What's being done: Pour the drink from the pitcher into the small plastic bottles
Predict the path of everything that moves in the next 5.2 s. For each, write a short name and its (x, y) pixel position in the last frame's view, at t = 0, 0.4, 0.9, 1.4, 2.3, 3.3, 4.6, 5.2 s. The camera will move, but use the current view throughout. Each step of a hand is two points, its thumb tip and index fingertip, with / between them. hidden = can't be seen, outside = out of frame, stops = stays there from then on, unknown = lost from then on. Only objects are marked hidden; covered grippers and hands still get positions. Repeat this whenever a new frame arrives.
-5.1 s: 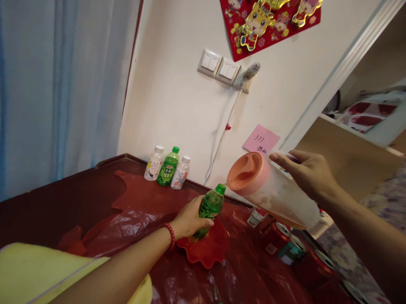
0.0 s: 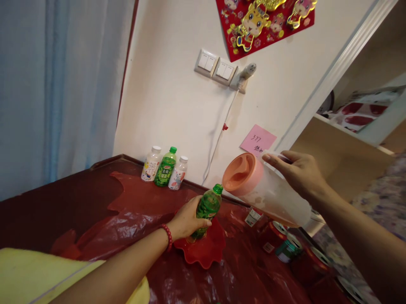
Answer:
translucent pitcher with orange lid: (268, 191) (268, 191) (266, 190) (264, 200) (268, 231) stops
green bottle cap: hidden hidden outside outside outside outside (218, 186) (219, 182)
left hand: (210, 223)/(209, 201) (209, 224)/(209, 201) (208, 222)/(209, 200) (210, 218)/(209, 198) (215, 216)/(209, 195) (216, 218)/(211, 197) (212, 221)/(211, 199) (211, 221)/(211, 199)
right hand: (264, 156)/(286, 171) (263, 156)/(281, 171) (262, 157)/(287, 172) (287, 172)/(295, 192) (308, 229)/(296, 241) outside (218, 187)/(215, 181) (220, 181)/(219, 183)

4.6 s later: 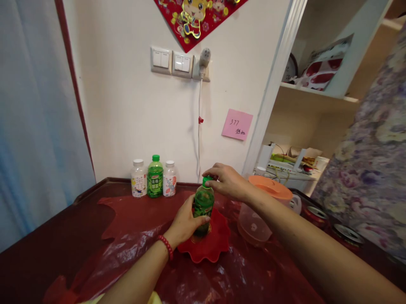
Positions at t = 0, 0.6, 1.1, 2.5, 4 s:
right hand: (206, 182)/(202, 178) (205, 177)/(206, 178) (203, 181)/(207, 181) (197, 176)/(205, 173) (202, 175)/(210, 173)

